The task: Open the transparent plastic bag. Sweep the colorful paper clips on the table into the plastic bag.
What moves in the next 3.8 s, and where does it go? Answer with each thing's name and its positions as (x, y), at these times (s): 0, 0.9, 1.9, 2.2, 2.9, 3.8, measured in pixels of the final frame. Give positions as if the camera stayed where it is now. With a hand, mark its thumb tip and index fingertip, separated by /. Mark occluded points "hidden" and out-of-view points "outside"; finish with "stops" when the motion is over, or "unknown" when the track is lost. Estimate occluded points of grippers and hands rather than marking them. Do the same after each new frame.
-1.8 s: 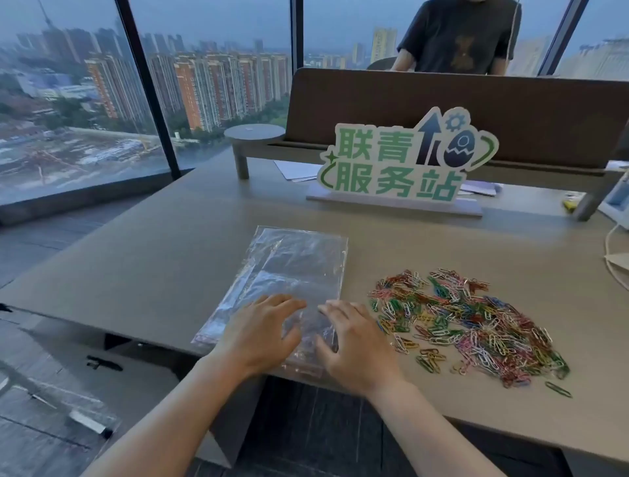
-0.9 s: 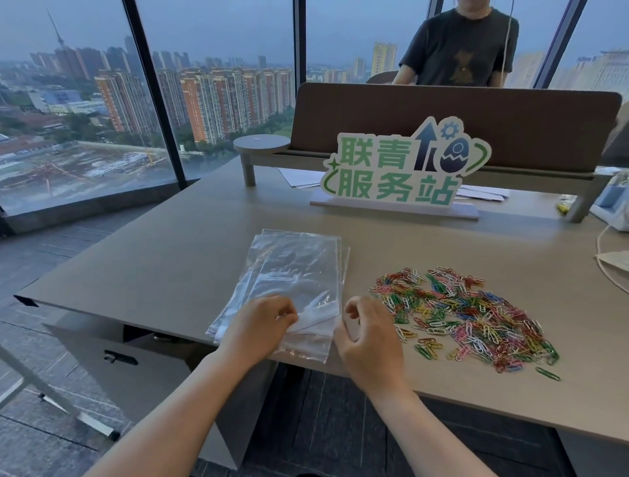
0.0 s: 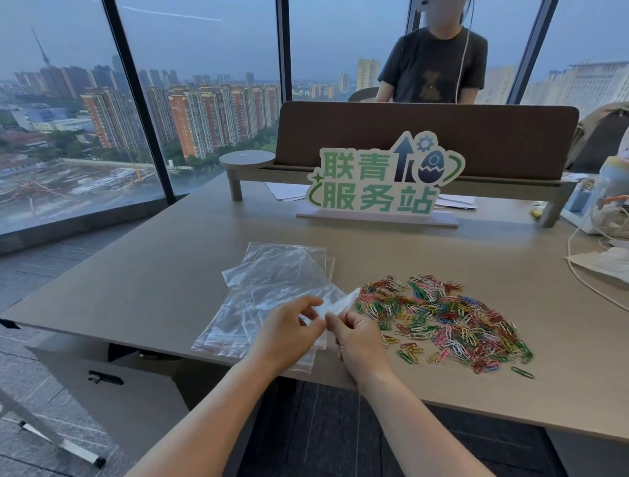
transparent plastic bag: (287, 290) (321, 311) (353, 403) outside outside (417, 476)
left hand: (325, 317)/(325, 301) (283, 299)/(303, 299) (361, 330)/(380, 330) (384, 384)/(403, 396) (347, 441)/(371, 449) (388, 425)/(391, 414)
right hand: (326, 311)/(330, 333) (380, 335)/(386, 335) (416, 347)/(410, 346) (433, 390)/(427, 393) (434, 440)/(451, 448) (454, 351)/(459, 326)

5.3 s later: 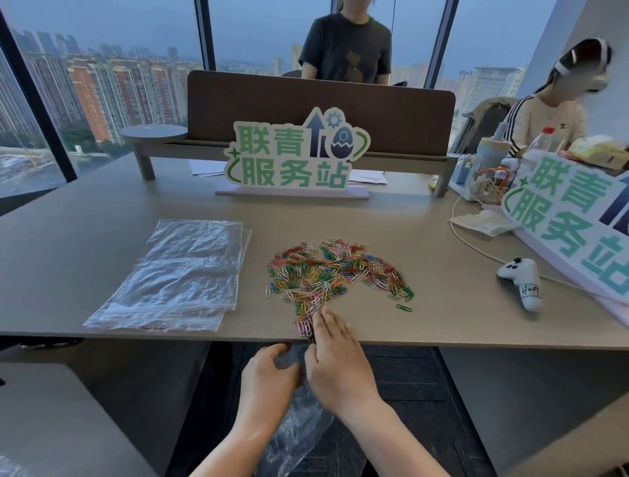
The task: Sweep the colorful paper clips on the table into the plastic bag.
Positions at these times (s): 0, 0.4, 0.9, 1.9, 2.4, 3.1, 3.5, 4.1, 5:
transparent plastic bag: (300, 423) (304, 413) (304, 401) (283, 417) (297, 394) (287, 404) (281, 406) (269, 410) (274, 399)
pile of colorful paper clips: (332, 275) (327, 277) (325, 270) (325, 274) (328, 268) (322, 268) stops
left hand: (303, 362)/(301, 357) (296, 367)/(291, 345) (289, 367)/(288, 345) (279, 362)/(267, 337) (274, 369)/(266, 341) (269, 368)/(260, 340) (260, 366)/(253, 341) (257, 364)/(248, 341) (252, 367)/(248, 339)
right hand: (312, 336)/(319, 302) (326, 329)/(319, 294) (316, 311)/(312, 285) (292, 356)/(284, 319) (312, 294)/(311, 270) (288, 320)/(283, 291) (285, 323)/(280, 294) (275, 340)/(270, 306) (277, 305)/(269, 278)

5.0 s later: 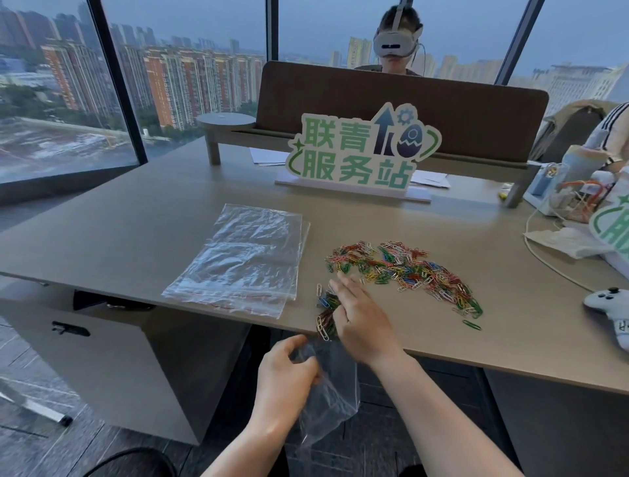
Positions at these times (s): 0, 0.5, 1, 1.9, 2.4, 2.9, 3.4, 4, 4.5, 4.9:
transparent plastic bag: (329, 395) (322, 397) (304, 408) (310, 401) (324, 401) (368, 405) (400, 410) (400, 412) (390, 421) (368, 420)
pile of colorful paper clips: (395, 269) (400, 270) (400, 271) (400, 272) (404, 274) (397, 268) (399, 269) (400, 273) (404, 276) (406, 277)
left hand: (310, 360)/(306, 331) (303, 358)/(298, 329) (302, 351)/(292, 328) (297, 355)/(292, 329) (306, 362)/(301, 330) (349, 371)/(347, 346) (381, 376)/(380, 352) (383, 376)/(398, 364) (379, 375)/(386, 356) (373, 367)/(375, 352)
right hand: (338, 302)/(331, 274) (324, 315)/(319, 286) (311, 347)/(304, 309) (317, 334)/(300, 305) (350, 334)/(328, 305) (443, 303)/(450, 279) (430, 300)/(437, 280) (430, 319)/(431, 291) (394, 333)/(400, 303) (385, 350)/(385, 316)

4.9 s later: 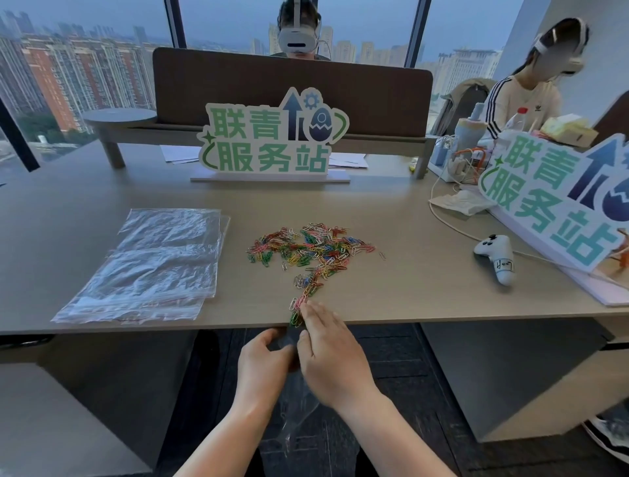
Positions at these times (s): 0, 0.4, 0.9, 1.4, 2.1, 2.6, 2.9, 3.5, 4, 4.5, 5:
transparent plastic bag: (297, 395) (306, 381) (299, 384) (288, 396) (288, 391) (285, 390) (284, 382) (277, 380) (280, 384) (281, 387) (274, 400)
left hand: (297, 345)/(298, 331) (286, 353)/(290, 333) (280, 353)/(278, 329) (280, 348)/(275, 326) (271, 352)/(268, 329) (267, 352)/(260, 327) (263, 352)/(259, 330) (257, 354)/(257, 330) (262, 354)/(257, 328) stops
right hand: (302, 327)/(302, 295) (313, 284)/(307, 260) (298, 304)/(290, 280) (287, 332)/(280, 300) (284, 322)/(273, 291) (298, 331)/(278, 303) (294, 285)/(288, 255) (278, 266)/(281, 248) (281, 282)/(274, 263) (287, 298)/(290, 271) (274, 325)/(274, 293)

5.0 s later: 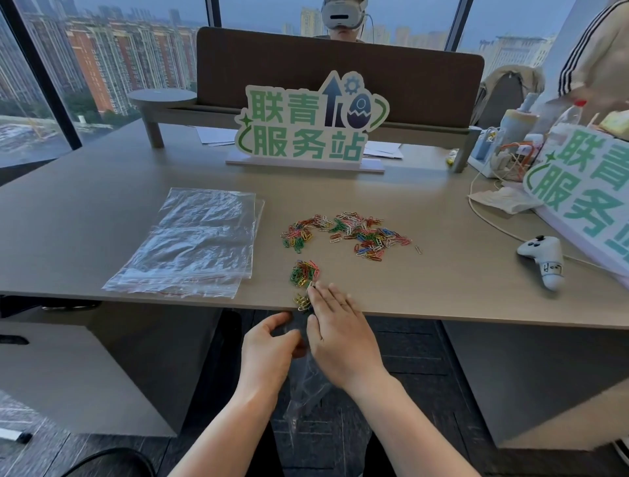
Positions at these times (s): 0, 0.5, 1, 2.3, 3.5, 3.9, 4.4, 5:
transparent plastic bag: (306, 384) (309, 374) (306, 367) (300, 364) (292, 359) (297, 363) (289, 371) (282, 377)
left hand: (297, 336)/(288, 309) (293, 337)/(285, 311) (290, 336)/(283, 310) (281, 337)/(275, 310) (276, 334)/(277, 309) (280, 335)/(277, 311) (274, 333)/(266, 309) (270, 333)/(261, 310)
right hand: (311, 310)/(310, 279) (327, 290)/(318, 263) (302, 279)/(289, 258) (302, 260)/(299, 231) (288, 267)/(279, 253) (306, 269)/(304, 246) (294, 298)/(294, 267) (295, 303)/(287, 272)

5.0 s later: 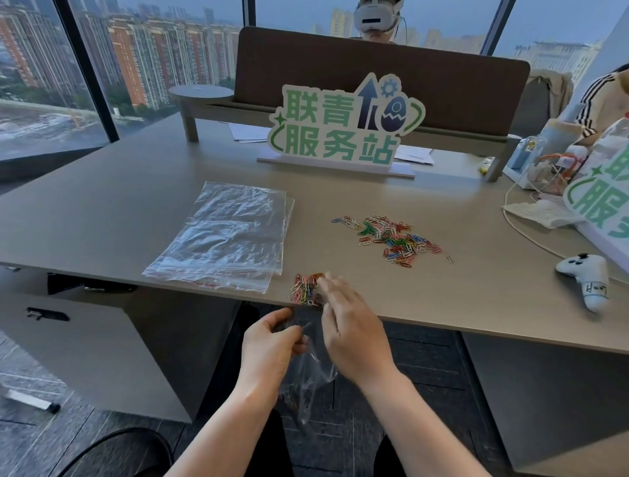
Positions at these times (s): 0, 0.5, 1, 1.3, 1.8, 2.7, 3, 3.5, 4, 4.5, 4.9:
transparent plastic bag: (308, 376) (305, 373) (299, 384) (318, 380) (347, 373) (358, 370) (363, 373) (361, 377) (353, 386) (348, 383) (348, 371)
pile of colorful paper clips: (389, 239) (391, 239) (392, 241) (393, 241) (388, 236) (382, 238) (383, 240) (382, 245) (385, 252) (389, 250) (376, 241)
left hand: (297, 331)/(289, 307) (294, 333)/(290, 307) (299, 335)/(295, 306) (306, 338)/(299, 311) (334, 343)/(327, 317) (344, 340)/(347, 320) (349, 342)/(347, 321) (350, 341)/(348, 321) (349, 338)/(347, 321) (345, 338)/(342, 319) (336, 341)/(332, 322)
right hand: (326, 303)/(318, 271) (303, 296)/(289, 272) (315, 329)/(292, 298) (348, 316)/(327, 282) (410, 261)/(422, 239) (378, 262)/(386, 244) (369, 275)/(372, 252) (379, 288)/(380, 263) (364, 312)/(364, 282) (377, 320)/(368, 289) (361, 266)/(362, 244)

